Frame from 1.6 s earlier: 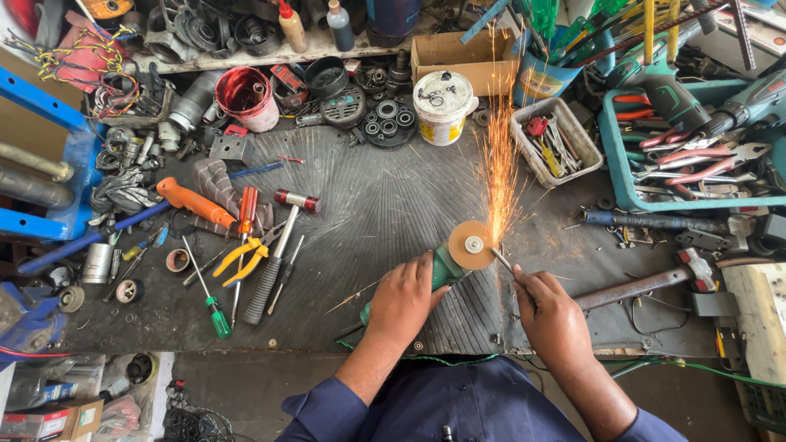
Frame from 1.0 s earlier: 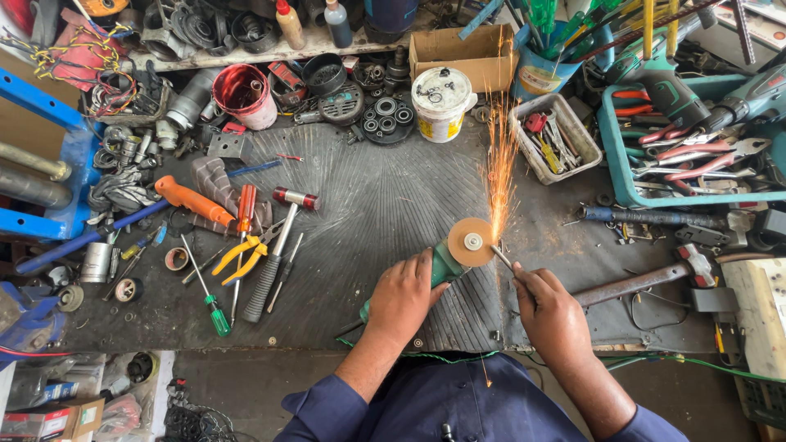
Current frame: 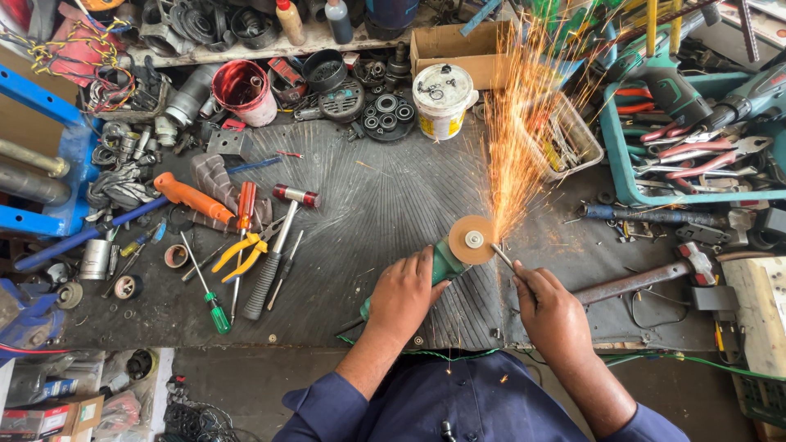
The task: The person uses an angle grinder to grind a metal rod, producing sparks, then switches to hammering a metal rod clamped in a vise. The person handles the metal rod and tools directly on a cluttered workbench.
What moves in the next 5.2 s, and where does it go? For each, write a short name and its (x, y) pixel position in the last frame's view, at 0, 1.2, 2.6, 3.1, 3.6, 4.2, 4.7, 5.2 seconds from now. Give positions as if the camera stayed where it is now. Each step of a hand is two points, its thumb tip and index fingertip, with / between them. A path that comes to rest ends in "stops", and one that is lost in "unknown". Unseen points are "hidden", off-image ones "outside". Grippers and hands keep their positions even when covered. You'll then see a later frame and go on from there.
thin metal rod: (511, 264) (517, 265) (515, 262) (524, 259) (506, 236) (496, 232) stops
right hand: (515, 280)/(516, 267) (519, 281)/(525, 262) (525, 273)/(535, 280) (525, 275)/(534, 258) (516, 236)/(529, 237) (516, 218)/(521, 222) (515, 219)/(518, 220) (514, 234)/(525, 233)

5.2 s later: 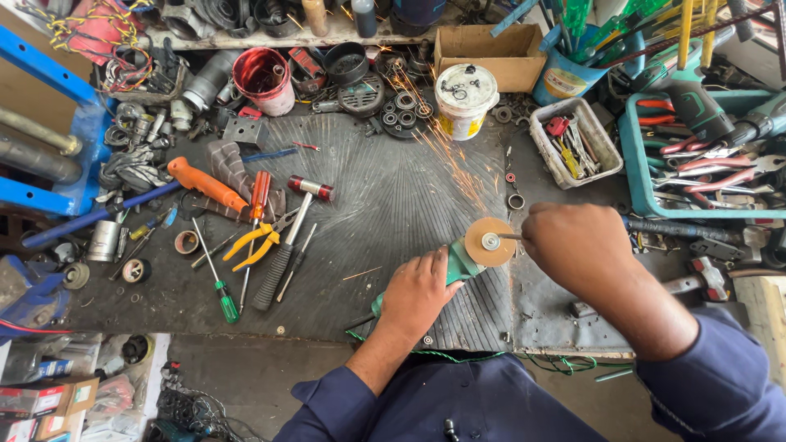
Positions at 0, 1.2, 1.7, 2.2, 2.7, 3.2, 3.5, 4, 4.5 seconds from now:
thin metal rod: (516, 237) (525, 268) stops
right hand: (531, 239)/(542, 239) (532, 282)/(541, 278) (531, 282)/(540, 277) (531, 282)/(538, 276) stops

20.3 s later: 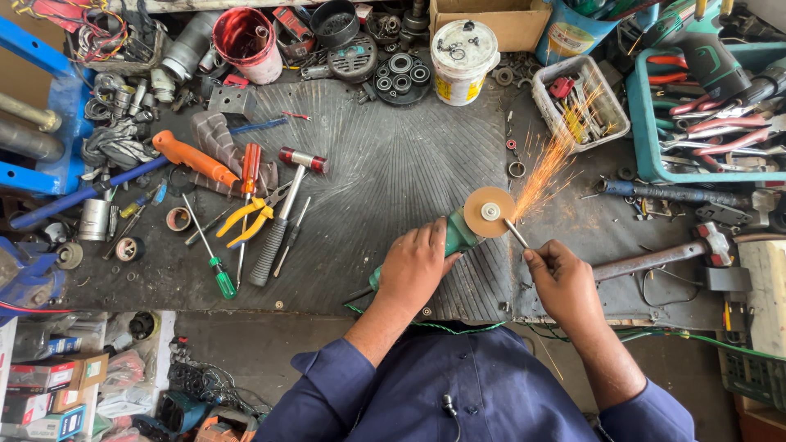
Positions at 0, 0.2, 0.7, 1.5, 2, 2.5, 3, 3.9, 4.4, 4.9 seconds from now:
thin metal rod: (524, 242) (525, 240) (526, 242) (460, 297) (294, 321) (85, 311) (87, 268) (97, 268) (85, 274) (101, 271)
large hammer with brown handle: (663, 255) (663, 255) (663, 255) (663, 255) (477, 253) (292, 250) (108, 248) (42, 260) (43, 247) (74, 253)
left hand: (458, 258)/(441, 220) (459, 258)/(441, 221) (459, 256)/(441, 211) (469, 300)/(479, 299) (289, 343)/(313, 334) (104, 334)/(114, 308) (95, 277)/(119, 277) (100, 286)/(124, 289) (83, 290)/(118, 298) (101, 286)/(128, 295)
right hand: (527, 253)/(535, 264) (529, 251)/(537, 261) (532, 257)/(533, 263) (596, 265)/(620, 262) unknown

